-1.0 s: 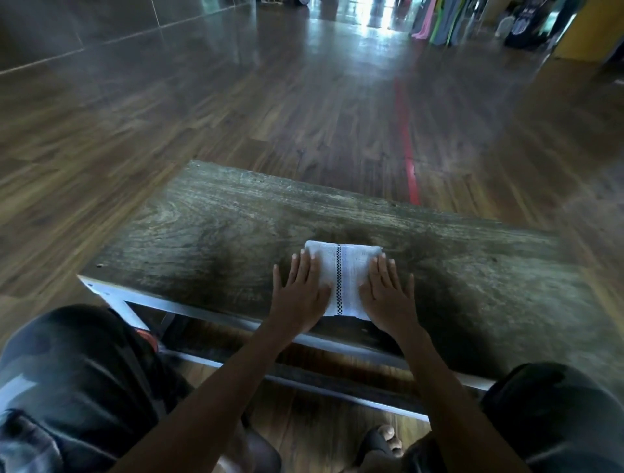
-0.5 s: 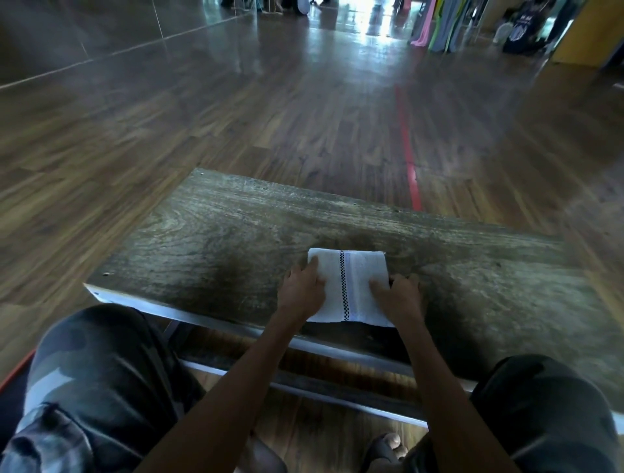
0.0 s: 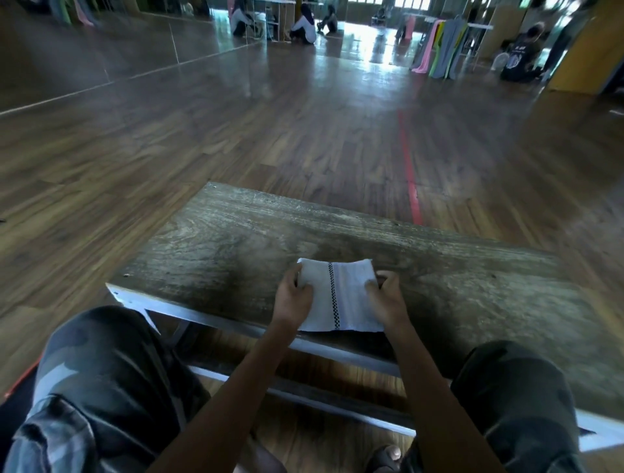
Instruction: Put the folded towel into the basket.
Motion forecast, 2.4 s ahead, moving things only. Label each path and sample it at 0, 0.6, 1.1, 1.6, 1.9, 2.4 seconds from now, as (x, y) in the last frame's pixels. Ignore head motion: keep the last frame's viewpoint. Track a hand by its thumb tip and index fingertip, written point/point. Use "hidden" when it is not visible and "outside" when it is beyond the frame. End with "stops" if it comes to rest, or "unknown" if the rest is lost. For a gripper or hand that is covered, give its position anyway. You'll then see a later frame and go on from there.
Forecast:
folded white towel with checkered stripe: (337, 295) (145, 288) outside (37, 400) (55, 413) (65, 420)
left hand: (307, 283)/(300, 264) (84, 293)/(72, 265) outside outside (21, 443)/(0, 438) (42, 447)/(13, 447)
right hand: (370, 281)/(375, 275) (195, 257)/(187, 239) (45, 295)/(26, 278) (68, 357)/(48, 351) (87, 373)/(66, 372) (91, 388)/(72, 375)

